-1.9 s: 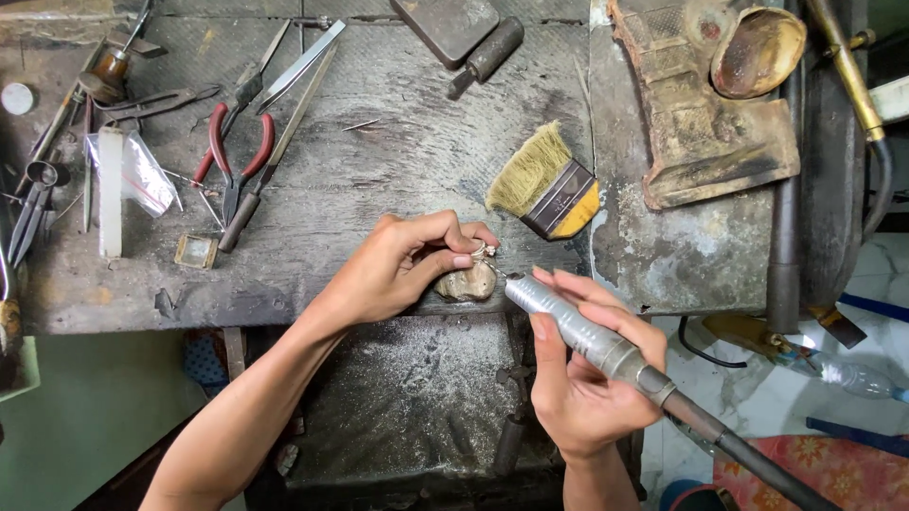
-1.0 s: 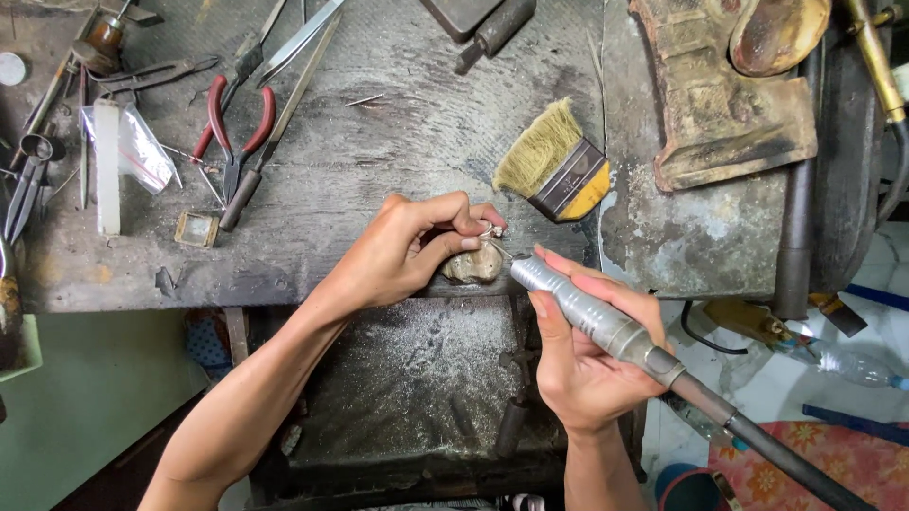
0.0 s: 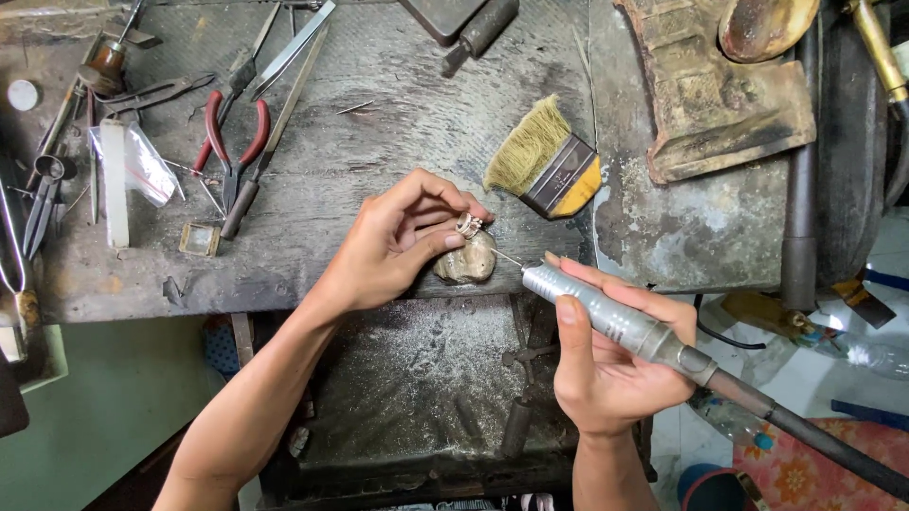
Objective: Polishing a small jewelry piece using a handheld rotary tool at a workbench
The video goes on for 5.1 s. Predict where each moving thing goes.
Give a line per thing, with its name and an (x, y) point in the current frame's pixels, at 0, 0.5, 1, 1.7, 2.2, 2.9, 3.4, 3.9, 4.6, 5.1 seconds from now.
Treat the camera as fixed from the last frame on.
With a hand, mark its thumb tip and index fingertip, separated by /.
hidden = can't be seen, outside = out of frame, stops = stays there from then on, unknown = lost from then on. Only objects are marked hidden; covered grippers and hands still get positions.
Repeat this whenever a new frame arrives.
small silver ring: (470, 226) (479, 233) (479, 234) (482, 234) (477, 233) (464, 223) (453, 208) (456, 214) (458, 229) (459, 221)
silver rotary tool handpiece: (608, 317) (596, 305) (585, 299) (586, 294) (628, 324) (626, 320) stops
left hand: (463, 236)/(459, 213) (466, 235)/(464, 238) (466, 235)/(457, 244) (467, 237)/(456, 244) (466, 238)/(461, 238) (457, 235)/(472, 206) (445, 217)/(456, 193) (448, 227)/(456, 195) (458, 246)/(453, 218) (453, 238)/(449, 203)
right hand: (565, 298)/(611, 288) (551, 287)/(598, 280) (532, 275)/(578, 270) (528, 273)/(566, 258) (583, 304)/(626, 291) (591, 305)/(633, 298) (586, 308)/(632, 301) (588, 304)/(636, 297) (589, 305)/(650, 298) (591, 308)/(655, 301)

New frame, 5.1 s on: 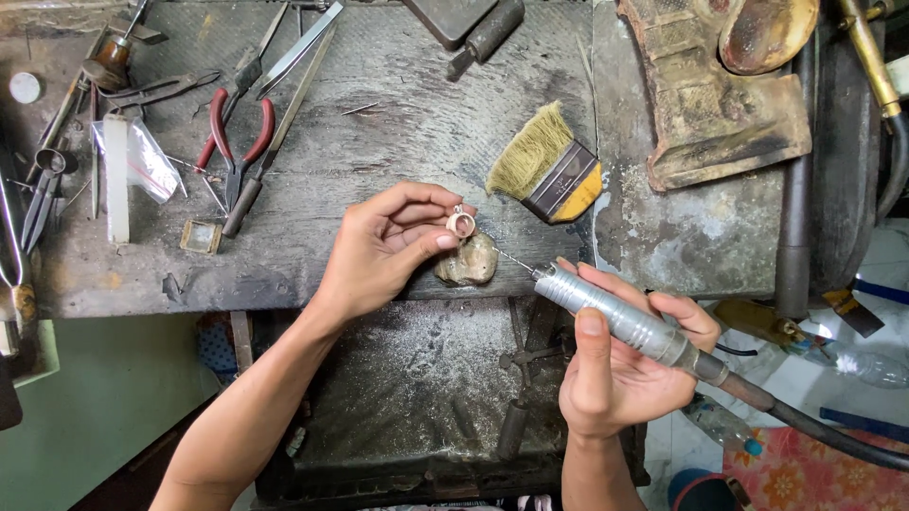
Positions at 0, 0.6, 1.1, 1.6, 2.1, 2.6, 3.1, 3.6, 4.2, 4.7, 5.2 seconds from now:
small silver ring: (462, 223) (455, 220) (459, 221) (465, 229) (478, 233) stops
silver rotary tool handpiece: (622, 321) (624, 319) (625, 309) (622, 306) (606, 306) (596, 307) (593, 305) (591, 305) (592, 299) stops
left hand: (455, 240)/(452, 206) (445, 227)/(450, 206) (453, 235)/(461, 201) (458, 240)/(462, 194) (467, 242)/(474, 237) (469, 239)/(475, 235) (469, 238)/(464, 243) stops
right hand: (593, 311)/(655, 306) (596, 312)/(658, 306) (593, 300)/(656, 296) (596, 299)/(648, 291) (572, 296)/(621, 291) (562, 295)/(612, 294) (561, 290)/(609, 293) (558, 291)/(610, 291) (545, 280)/(591, 271) (553, 278)/(595, 270) (550, 278)/(587, 264)

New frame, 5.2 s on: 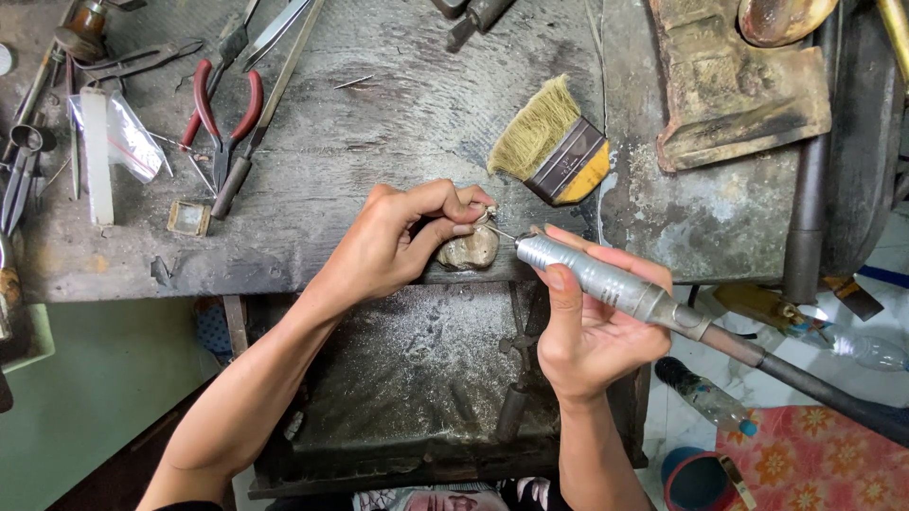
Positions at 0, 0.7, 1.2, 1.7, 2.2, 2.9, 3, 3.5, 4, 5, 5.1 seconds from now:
small silver ring: (483, 216) (484, 215) (483, 217) (481, 218) (483, 218) (484, 217) (484, 218) (484, 218) (478, 217) (412, 205) (412, 205)
silver rotary tool handpiece: (602, 281) (600, 284) (641, 312) (593, 315) (582, 310) (574, 310) (573, 310) (610, 323) (614, 322) (628, 322) (622, 326)
left hand: (468, 220)/(464, 230) (469, 219)/(464, 227) (467, 219)/(460, 223) (471, 225)/(475, 222) (472, 224)/(467, 229) (469, 225)/(459, 231) (469, 224)/(462, 232) (469, 220)/(465, 223) (469, 227)/(476, 200) (439, 361)/(465, 338) (417, 360)/(433, 333)
right hand: (555, 264)/(593, 249) (551, 266)/(594, 255) (613, 304)/(672, 301) (557, 305)/(608, 305) (543, 297)/(596, 300) (522, 290)/(567, 280) (520, 288)/(564, 275) (567, 300)/(615, 301) (574, 305)/(626, 303) (591, 305)/(639, 303) (585, 309)/(636, 307)

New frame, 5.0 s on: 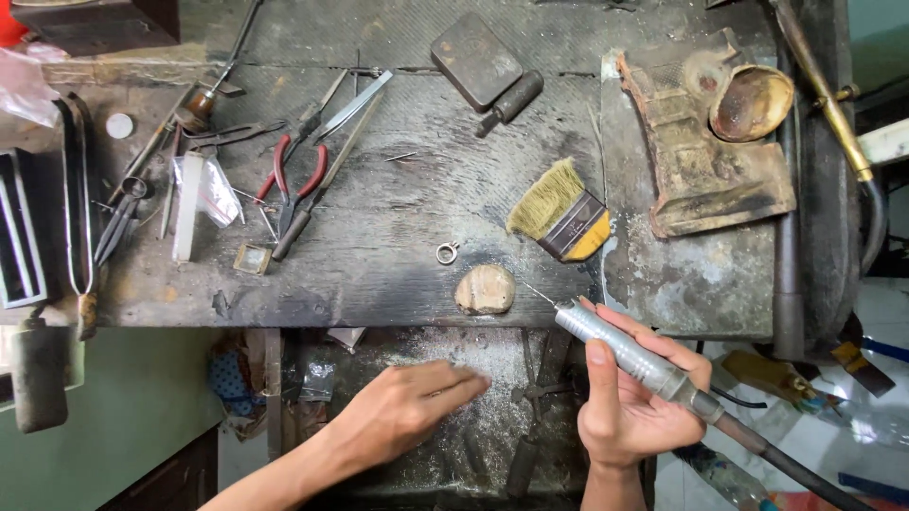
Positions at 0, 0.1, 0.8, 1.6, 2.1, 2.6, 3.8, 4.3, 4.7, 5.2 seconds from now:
small silver ring: (447, 253) (447, 253) (447, 253) (447, 253) (447, 253) (447, 254) (504, 267) stops
silver rotary tool handpiece: (631, 356) (625, 360) (595, 371) (568, 386) (593, 373) (613, 366) (599, 347) (597, 343) stops
white wax bar: (187, 207) (187, 207) (207, 187) (447, 317) (227, 179) (218, 197) stops
left hand: (461, 395)/(485, 373) (441, 391)/(457, 366) (222, 237)/(213, 223) (423, 345)/(448, 335) (227, 220)/(212, 202) (433, 283)/(447, 244) (496, 271)/(510, 248) (495, 272)/(486, 272) (493, 271)/(493, 273) (486, 269)/(486, 275)
right hand: (598, 341)/(639, 341) (593, 343)/(636, 343) (568, 370)/(607, 358) (539, 389)/(574, 369) (566, 375)/(603, 363) (589, 366)/(635, 346) (572, 339)/(615, 339) (571, 335)/(613, 337) (570, 334)/(613, 337) (554, 333)/(594, 329)

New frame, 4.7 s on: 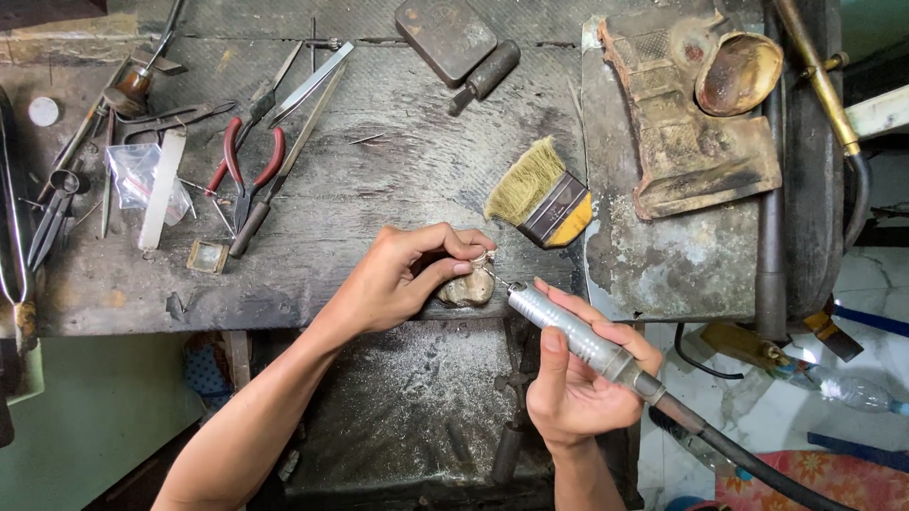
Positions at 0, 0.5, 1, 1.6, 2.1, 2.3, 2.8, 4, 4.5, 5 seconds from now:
silver rotary tool handpiece: (578, 336) (572, 339) (566, 344) (567, 342) (619, 345) (621, 343) (584, 335) (570, 337) stops
left hand: (470, 263)/(469, 265) (462, 260)/(463, 267) (460, 259)/(466, 266) (461, 259)/(464, 268) (467, 260)/(467, 263) (468, 259)/(467, 259) (472, 264)/(478, 240) (468, 261)/(466, 268) stops
right hand: (552, 329)/(596, 330) (535, 327)/(577, 322) (524, 328)/(558, 315) (521, 319)/(555, 307) (589, 338)/(631, 329) (595, 335)/(645, 336) (557, 329)/(599, 328) (524, 314)/(561, 301) (520, 314)/(555, 301) (521, 311)/(555, 296)

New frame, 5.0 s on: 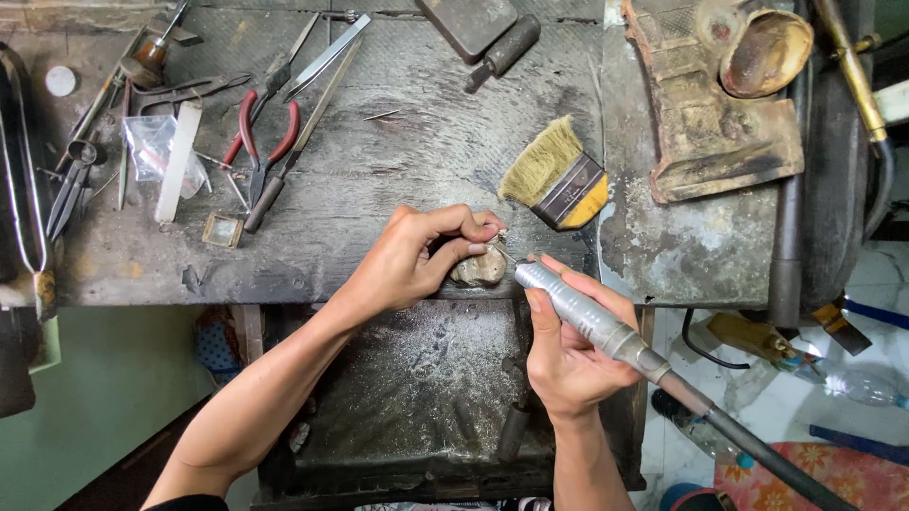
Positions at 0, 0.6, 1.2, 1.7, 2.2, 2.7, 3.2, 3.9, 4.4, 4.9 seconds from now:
small silver ring: (494, 237) (497, 240) (497, 239) (497, 239) (497, 239) (497, 240) (499, 238) (498, 237) (485, 229) (479, 223)
silver rotary tool handpiece: (585, 314) (630, 322) (597, 315) (591, 316) (593, 317) (588, 316) (588, 315) (620, 331) (631, 328) (642, 325)
left hand: (484, 242)/(479, 247) (485, 241)/(488, 237) (488, 246)/(489, 243) (488, 246)/(487, 246) (487, 246)/(484, 246) (488, 244)/(481, 251) (488, 248)/(490, 248) (485, 245)/(487, 240) (480, 240)/(494, 214) (471, 235)/(480, 206)
right hand: (535, 290)/(569, 276) (594, 307)/(659, 312) (568, 305)/(610, 304) (561, 305)/(605, 308) (558, 303)/(603, 304) (545, 302)/(586, 295) (534, 292)/(579, 288) (578, 309)/(623, 308) (595, 312)/(636, 310) (609, 309)/(654, 310)

